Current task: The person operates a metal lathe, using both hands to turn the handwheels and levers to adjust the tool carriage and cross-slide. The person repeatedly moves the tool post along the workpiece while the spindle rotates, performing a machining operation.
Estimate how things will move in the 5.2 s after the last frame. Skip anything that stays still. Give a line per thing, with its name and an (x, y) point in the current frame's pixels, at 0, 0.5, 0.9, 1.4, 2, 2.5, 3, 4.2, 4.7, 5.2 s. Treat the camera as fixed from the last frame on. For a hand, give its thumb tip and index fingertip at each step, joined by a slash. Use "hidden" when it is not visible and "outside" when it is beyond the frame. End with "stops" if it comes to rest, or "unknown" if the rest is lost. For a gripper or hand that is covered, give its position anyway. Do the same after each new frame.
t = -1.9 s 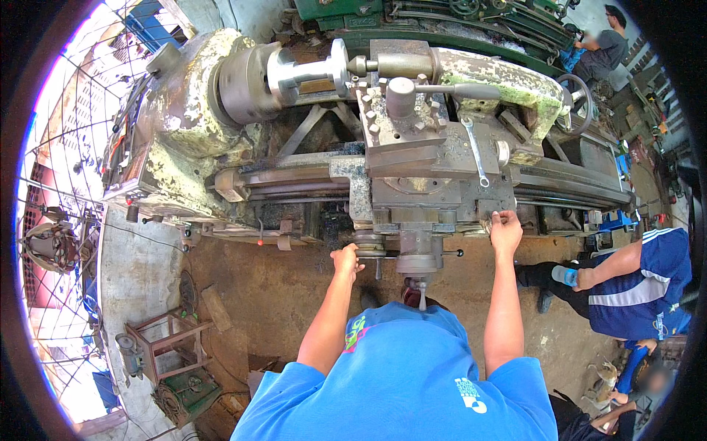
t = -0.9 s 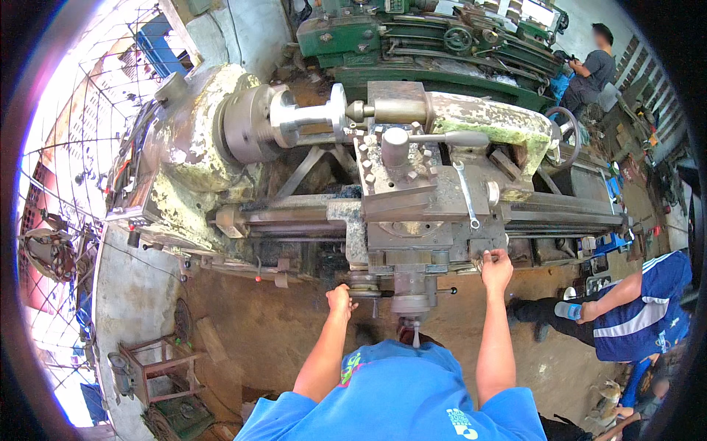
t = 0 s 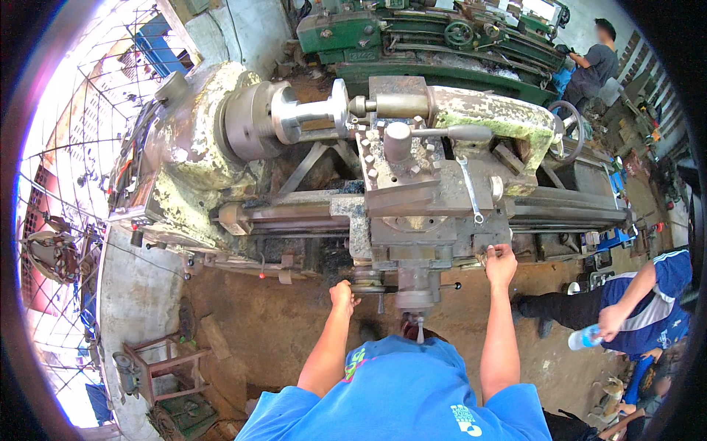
lathe carriage with tool post: (411, 203) (410, 203) (410, 202) (409, 202) (406, 205) (400, 206) (391, 205) (411, 199) (411, 199) (405, 200)
left hand: (347, 282)/(351, 283) (348, 279)/(348, 285) (358, 281)/(337, 291) (358, 281)/(338, 290) (357, 283)/(346, 289) (353, 283)/(343, 288) (344, 282)/(337, 285) (319, 354)/(315, 354) (334, 300)/(326, 301) (363, 283)/(331, 285)

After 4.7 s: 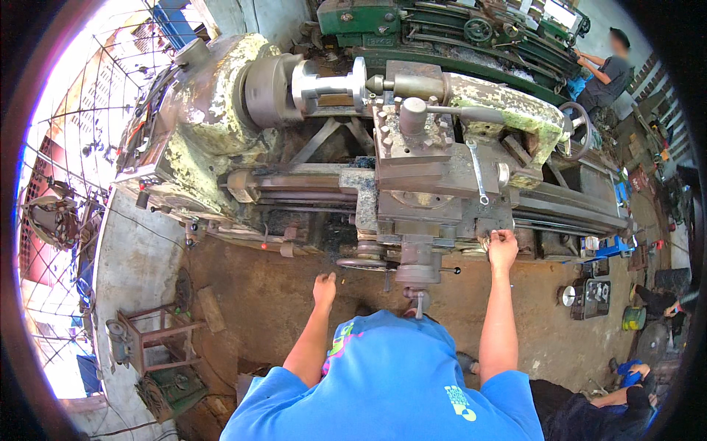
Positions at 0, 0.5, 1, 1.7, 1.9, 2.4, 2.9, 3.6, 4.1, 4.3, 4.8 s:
left hand: (334, 274)/(326, 276) (365, 258)/(333, 259) (360, 260)/(335, 258) (363, 263)/(333, 258) (363, 264)/(331, 258) (345, 276)/(326, 276) (326, 287)/(315, 277) (354, 301)/(344, 297) (358, 350)/(359, 356) (362, 343)/(364, 347) (358, 344)/(359, 344)
right hand: (495, 231)/(498, 234) (493, 232)/(495, 234) (491, 232)/(494, 235) (491, 233)/(494, 235) (491, 232)/(493, 235) (490, 233)/(492, 235) (492, 233)/(494, 234) (486, 235)/(489, 236) (488, 243)/(494, 242) (485, 243)/(491, 244) (486, 234)/(492, 237)

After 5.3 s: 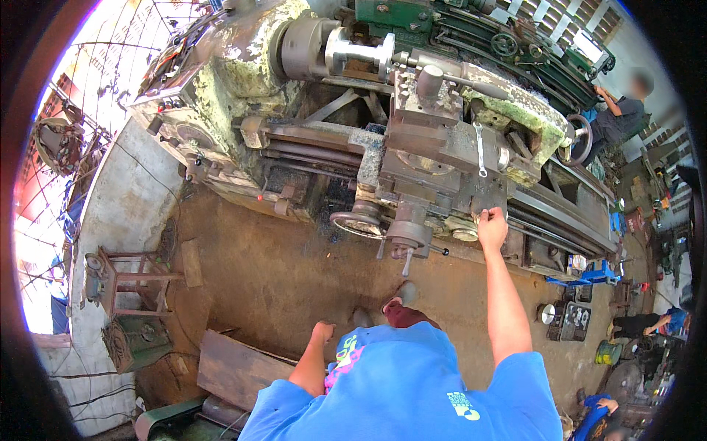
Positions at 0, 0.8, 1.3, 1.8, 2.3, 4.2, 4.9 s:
orange-tipped spring lever: (487, 217) (488, 224) (478, 237) (478, 237) (478, 237) (482, 218) (484, 216)
left hand: (336, 325)/(334, 330) (336, 324)/(331, 322) (347, 233)/(336, 236) (350, 213)/(342, 224) (345, 220)/(332, 225) stops
right hand: (486, 210)/(490, 214) (496, 214)/(495, 220) (447, 241)/(442, 246) (449, 251)/(440, 256) (494, 237)/(492, 240) (476, 211)/(477, 213) (476, 210)/(477, 213)

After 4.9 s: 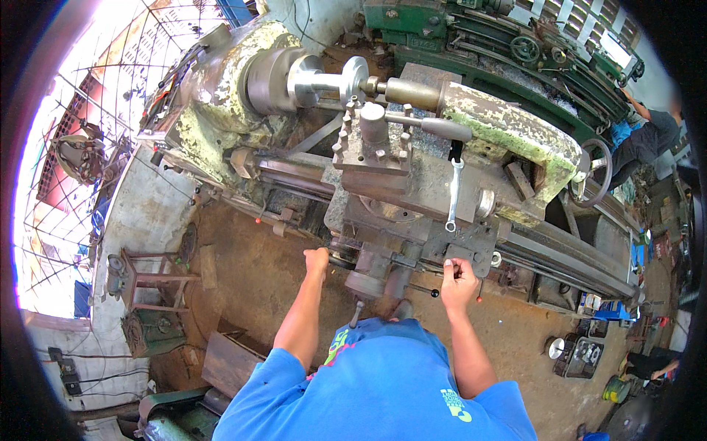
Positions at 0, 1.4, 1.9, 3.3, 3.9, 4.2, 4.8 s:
lathe carriage with tool post: (381, 189) (414, 192) (408, 192) stops
orange-tipped spring lever: (456, 269) (454, 288) stops
left hand: (324, 252)/(313, 253) (331, 248)/(331, 253) (328, 250)/(331, 252) (327, 250)/(328, 253) (327, 248)/(316, 255) stops
right hand: (450, 261)/(451, 263) (385, 277)/(406, 272) (361, 280)/(404, 273) (360, 285)/(399, 277) (389, 293)/(386, 283) (396, 296)/(384, 287) (395, 294)/(385, 287)

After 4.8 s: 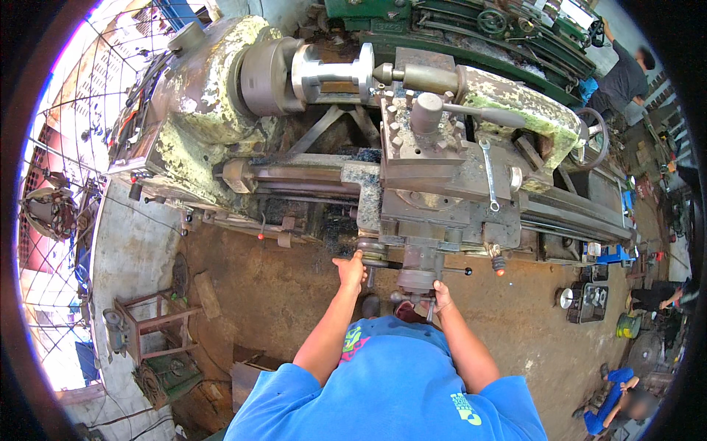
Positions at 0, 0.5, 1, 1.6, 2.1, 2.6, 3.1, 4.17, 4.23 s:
lathe carriage with tool post: (424, 179) (425, 178) (411, 188) (414, 177) (425, 179) stops
orange-tipped spring lever: (498, 263) (498, 263) (467, 259) (475, 260) (501, 238) stops
left hand: (359, 252)/(341, 261) (357, 251)/(351, 257) (359, 255)/(327, 250) (363, 258)/(328, 250) (376, 258)/(334, 254) (376, 258)/(334, 255) (375, 257)/(333, 254) (369, 257)/(333, 253) (367, 256)/(334, 252)
right hand: (434, 282)/(417, 277) (469, 271)/(465, 273) (449, 267)/(451, 276) (504, 253)/(500, 256) (495, 231)/(498, 233) stops

